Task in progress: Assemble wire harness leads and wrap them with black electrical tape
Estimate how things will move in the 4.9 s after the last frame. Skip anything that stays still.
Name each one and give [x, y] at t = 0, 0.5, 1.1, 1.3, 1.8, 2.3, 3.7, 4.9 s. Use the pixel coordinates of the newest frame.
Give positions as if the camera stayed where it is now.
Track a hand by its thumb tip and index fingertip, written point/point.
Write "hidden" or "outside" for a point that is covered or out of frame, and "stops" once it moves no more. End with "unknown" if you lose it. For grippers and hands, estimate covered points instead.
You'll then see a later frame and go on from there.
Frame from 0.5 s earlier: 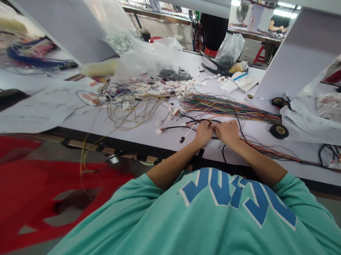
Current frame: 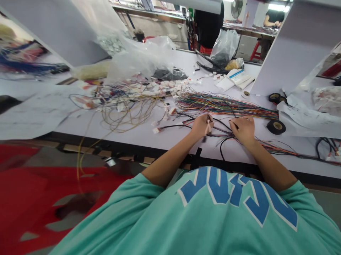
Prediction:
thin black electrical tape roll: hidden hidden hidden hidden [245, 122] [190, 138] [290, 136] [295, 144]
multicolored wire harness with black sleeves: [229, 135] [232, 135] [233, 133] [230, 132] [224, 133] [215, 134] [230, 143] [231, 143]

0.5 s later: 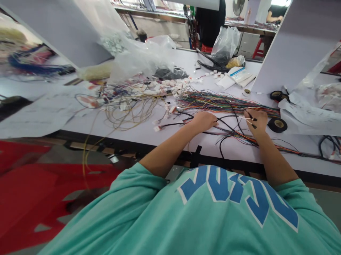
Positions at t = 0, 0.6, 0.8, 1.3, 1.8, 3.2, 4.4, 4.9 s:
thin black electrical tape roll: hidden hidden hidden [244, 119] [189, 136] [293, 135] [297, 142] [297, 142]
thick black electrical tape roll: [278, 125] [278, 125] [278, 125] [278, 125] [278, 125] [278, 125] [280, 125] [170, 179]
multicolored wire harness with black sleeves: [232, 133] [233, 132] [231, 131] [224, 131] [214, 131] [230, 141] [230, 141] [202, 162]
left hand: [216, 124]/[211, 126] [212, 128]/[210, 125] [206, 126]/[203, 124] [177, 121]/[177, 124] [165, 125]/[167, 126] [187, 133]/[185, 136] [186, 135]/[179, 138] [177, 155]/[167, 162]

